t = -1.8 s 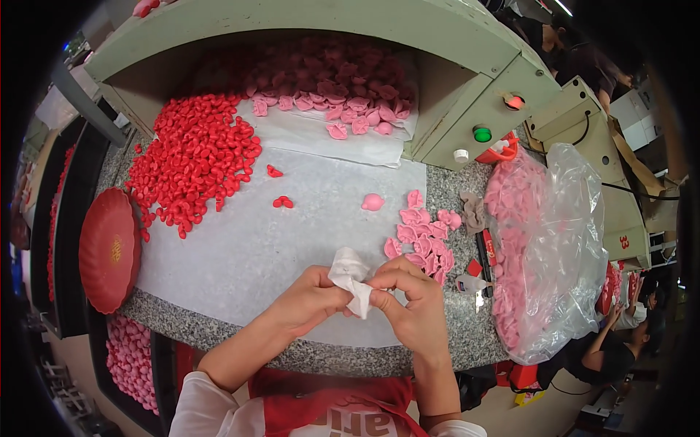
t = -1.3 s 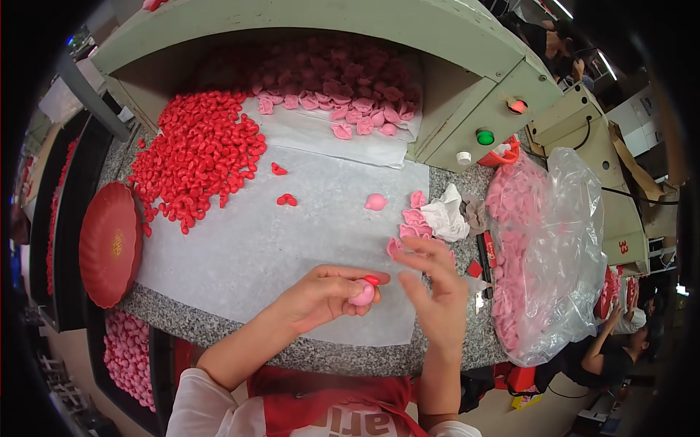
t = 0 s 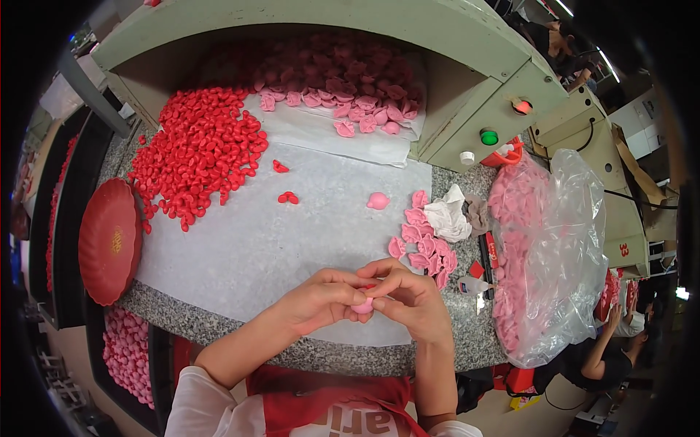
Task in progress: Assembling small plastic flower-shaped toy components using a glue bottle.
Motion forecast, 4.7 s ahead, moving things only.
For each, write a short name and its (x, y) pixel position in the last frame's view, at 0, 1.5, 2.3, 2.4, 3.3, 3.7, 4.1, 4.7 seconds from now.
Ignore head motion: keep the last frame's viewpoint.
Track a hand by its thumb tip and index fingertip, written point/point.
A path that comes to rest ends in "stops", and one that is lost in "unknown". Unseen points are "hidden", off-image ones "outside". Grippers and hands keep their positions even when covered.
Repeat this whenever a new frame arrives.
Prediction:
pink toy with red feet: (362, 303) (376, 279) (335, 294) (338, 288) (333, 287) (331, 286) (313, 290) (107, 240)
left hand: (360, 296)/(377, 295) (370, 291)/(376, 271) (338, 295)/(343, 286) (337, 291)/(345, 281) (330, 282)/(334, 264) (326, 286)/(333, 257) (302, 286)/(310, 261) (169, 173)/(162, 158)
right hand: (373, 304)/(370, 294) (385, 290)/(388, 265) (344, 297)/(351, 273) (351, 288)/(349, 273) (362, 273)/(327, 298) (329, 299)/(348, 278) (319, 297)/(331, 271) (295, 204)/(294, 193)

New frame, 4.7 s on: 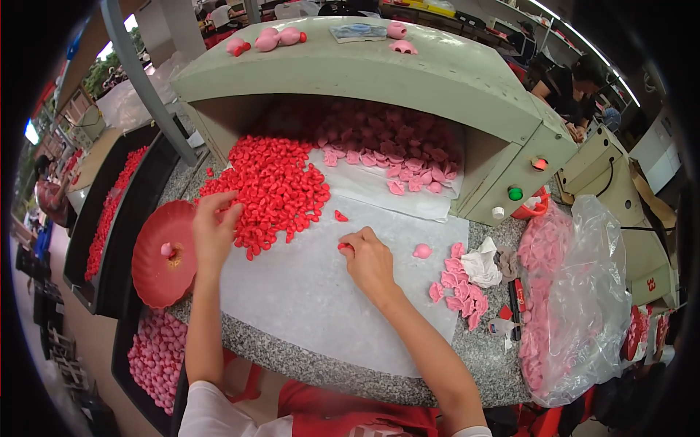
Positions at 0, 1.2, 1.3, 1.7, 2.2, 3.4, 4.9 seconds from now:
red plastic feet piece: (345, 247) (438, 300) (445, 306) (445, 265) (458, 317) (423, 325) (428, 324)
pink plastic half shell: hidden (414, 317) (416, 333) (417, 327) (419, 320) (408, 325) (414, 322)
left hand: (237, 207)/(232, 193) (394, 309)/(412, 295) (400, 314)/(418, 303) (404, 320)/(418, 316) (410, 313)/(427, 298) (405, 318)/(410, 308) (411, 320)/(415, 310)
right hand: (346, 248)/(346, 239) (441, 305)/(440, 289) (445, 314)/(446, 297) (445, 273)/(446, 262) (455, 328)/(456, 311) (418, 338)/(425, 318) (417, 342)/(427, 312)

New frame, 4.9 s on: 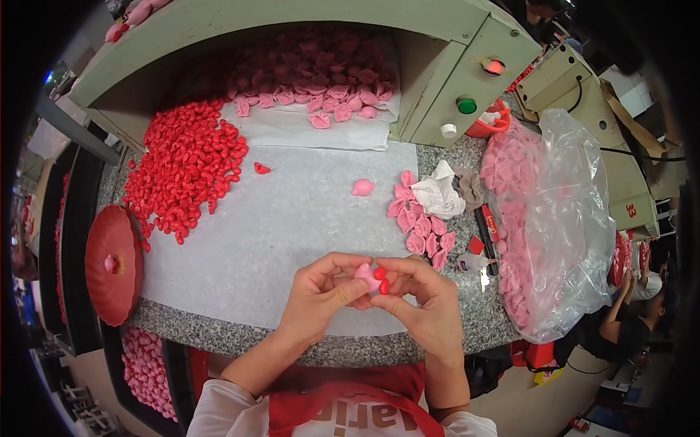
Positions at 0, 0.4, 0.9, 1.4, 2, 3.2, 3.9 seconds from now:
red plastic feet piece: (381, 281) (376, 279) (381, 280) (371, 280) (364, 273) (357, 290) (356, 292)
pink plastic half shell: (366, 277) (362, 277) (364, 274) (374, 267) (366, 259) (367, 278) (368, 280)
small translucent glue bottle: (470, 262) (470, 262) (470, 262) (470, 262) (473, 264) (406, 338) (406, 337)
left hand: (362, 276)/(366, 263) (363, 282)/(357, 277) (368, 282)/(364, 277) (356, 263)/(377, 251) (338, 245)/(369, 238) (340, 266)/(369, 257) (341, 265)/(368, 258)
right hand: (375, 301)/(380, 264) (364, 299)/(374, 266) (365, 293)/(377, 273) (386, 305)/(388, 290) (458, 267)/(477, 254) (396, 335)/(408, 317) (395, 332)/(405, 316)

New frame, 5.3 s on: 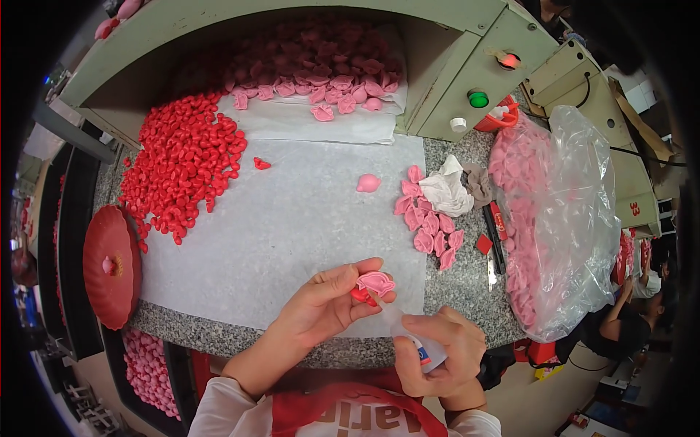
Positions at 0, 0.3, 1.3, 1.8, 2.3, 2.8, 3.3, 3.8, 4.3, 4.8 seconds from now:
red plastic feet piece: hidden hidden (361, 295) (357, 290) (355, 288) (356, 286) (357, 286) (356, 278) (358, 282) (348, 265)
pink plastic half shell: hidden hidden (370, 281) (365, 277) (363, 274) (364, 273) (363, 271) (363, 265) (364, 267) (354, 251)
small translucent glue bottle: (417, 342) (418, 343) (434, 336) (437, 335) (441, 334) (436, 336) (424, 341) (417, 346) (413, 342) (496, 259)
right hand: (405, 336)/(418, 322) (404, 333)/(418, 319) (421, 329)/(430, 316) unknown

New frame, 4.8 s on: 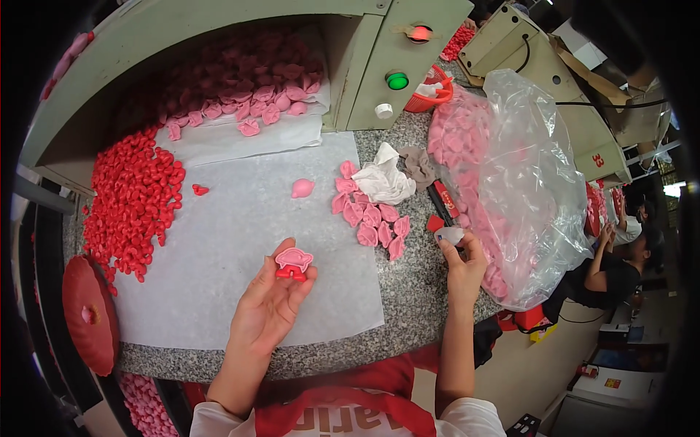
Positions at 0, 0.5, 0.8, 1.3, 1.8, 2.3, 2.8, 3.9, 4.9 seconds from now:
pink plastic half shell: (294, 259) (292, 258) (292, 261) (288, 258) (291, 256) (300, 263) (307, 264) (304, 262) (302, 287)
pink plastic half shell: (396, 248) (396, 248) (396, 248) (396, 248) (396, 248) (378, 274) (365, 278) (356, 274) (295, 292)
small translucent glue bottle: (450, 236) (429, 231) (418, 231) (416, 229) (423, 200) stops
left hand: (263, 257)/(287, 241) (263, 257)/(288, 243) (263, 259)/(288, 246) (261, 257)/(288, 245) (262, 255)/(291, 244) (271, 258)/(300, 249) (277, 259)/(304, 250) (275, 261)/(308, 249) (300, 304)/(298, 265)
right hand: (443, 244)/(453, 233) (399, 255)/(410, 242) (446, 258)/(434, 229) (427, 239)/(417, 216) (431, 218)/(440, 200) (380, 270)/(385, 253) (370, 286)/(379, 268) (365, 285)/(375, 260) (322, 304)/(322, 270)

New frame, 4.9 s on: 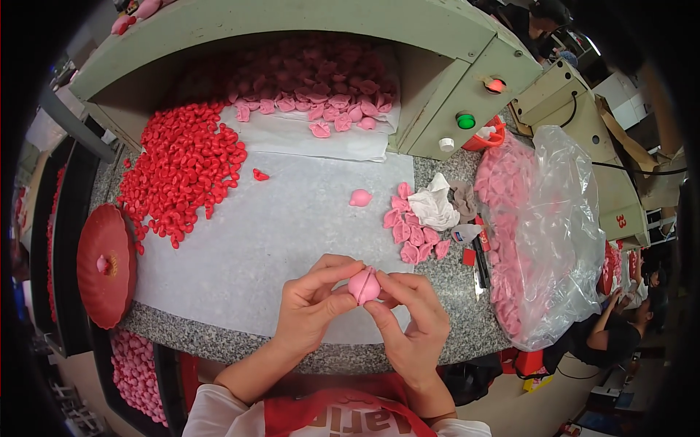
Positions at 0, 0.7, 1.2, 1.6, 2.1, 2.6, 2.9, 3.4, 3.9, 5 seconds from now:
pink plastic half shell: (358, 286) (367, 302) (362, 305) (363, 298) (363, 308) (358, 308) (369, 315) (371, 316) (366, 304) (351, 283)
pink plastic half shell: (369, 286) (373, 299) (367, 302) (368, 295) (369, 305) (363, 305) (374, 311) (376, 313) (370, 301) (357, 279)
left hand: (353, 300)/(358, 266) (357, 313)/(364, 283) (350, 308)/(357, 291) (343, 292)/(356, 278) (347, 309)/(356, 289) (358, 319)/(350, 301) (365, 328)/(358, 311) (368, 332)/(359, 311) (354, 311)/(348, 304) (340, 275)/(357, 271)
right hand: (370, 305)/(381, 274) (362, 322)/(377, 281) (358, 323)/(374, 288) (344, 310)/(363, 272) (342, 326)/(363, 279) (355, 336)/(370, 283) (360, 336)/(378, 300) (362, 333)/(375, 301) (352, 322)/(372, 290) (351, 307)/(361, 264)

